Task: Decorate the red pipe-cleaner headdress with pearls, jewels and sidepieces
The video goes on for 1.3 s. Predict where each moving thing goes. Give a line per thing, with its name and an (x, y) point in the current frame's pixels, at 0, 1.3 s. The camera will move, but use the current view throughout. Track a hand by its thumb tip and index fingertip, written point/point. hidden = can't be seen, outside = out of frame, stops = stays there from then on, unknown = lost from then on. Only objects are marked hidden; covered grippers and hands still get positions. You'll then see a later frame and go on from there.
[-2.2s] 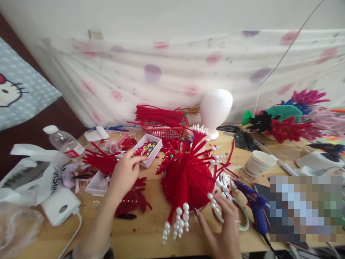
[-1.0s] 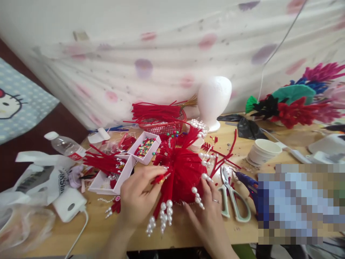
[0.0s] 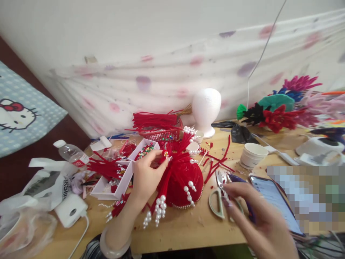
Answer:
red pipe-cleaner headdress with pearls: (181, 178) (173, 176)
red jeweled leaf-shaped sidepiece: (162, 156) (148, 174)
left hand: (167, 159)/(166, 154) (152, 171)/(158, 168)
right hand: (220, 197)/(217, 187) (177, 145)/(186, 149)

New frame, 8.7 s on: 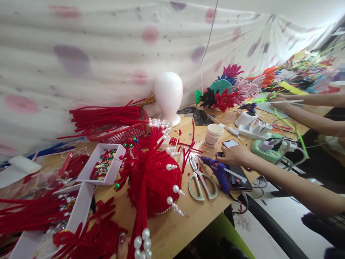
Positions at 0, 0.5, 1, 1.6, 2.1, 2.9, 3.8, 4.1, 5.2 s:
red jeweled leaf-shaped sidepiece: hidden (99, 246) outside (202, 222) (197, 215) (208, 247) outside (57, 237) (134, 174)

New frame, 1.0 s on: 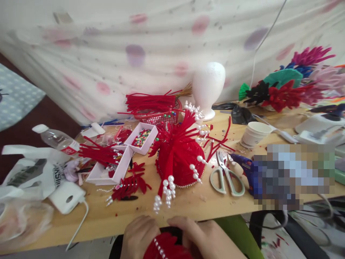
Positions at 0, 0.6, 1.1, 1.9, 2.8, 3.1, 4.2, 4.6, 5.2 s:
red jeweled leaf-shaped sidepiece: (166, 248) (219, 202) (215, 196) (220, 228) (173, 222) (123, 154) (168, 137) (171, 147) (169, 140)
left hand: (155, 227)/(156, 242) (191, 215)/(197, 234) (191, 213)/(196, 215) (193, 205)/(195, 216) unknown
right hand: (171, 250)/(163, 230) (208, 209)/(203, 206) (204, 206)/(201, 201) (203, 207)/(201, 204) (172, 228)/(163, 216) (183, 209)/(180, 207) (193, 198)/(187, 202) stops

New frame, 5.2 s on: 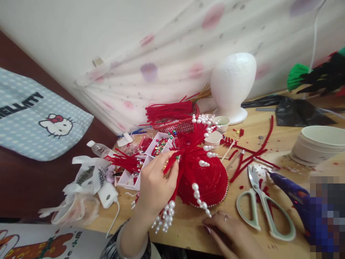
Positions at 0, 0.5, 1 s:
red jeweled leaf-shaped sidepiece: (171, 163) (153, 173) (162, 171)
left hand: (175, 160)/(178, 155) (159, 169)/(161, 164) (169, 169)/(170, 165)

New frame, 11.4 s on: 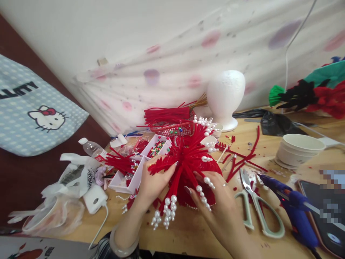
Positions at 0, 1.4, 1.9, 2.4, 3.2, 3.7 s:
red jeweled leaf-shaped sidepiece: (163, 164) hidden (167, 174) (170, 173) (177, 153) (176, 153)
right hand: (193, 188)/(195, 176) (194, 161)/(191, 159) (194, 169)/(189, 166) stops

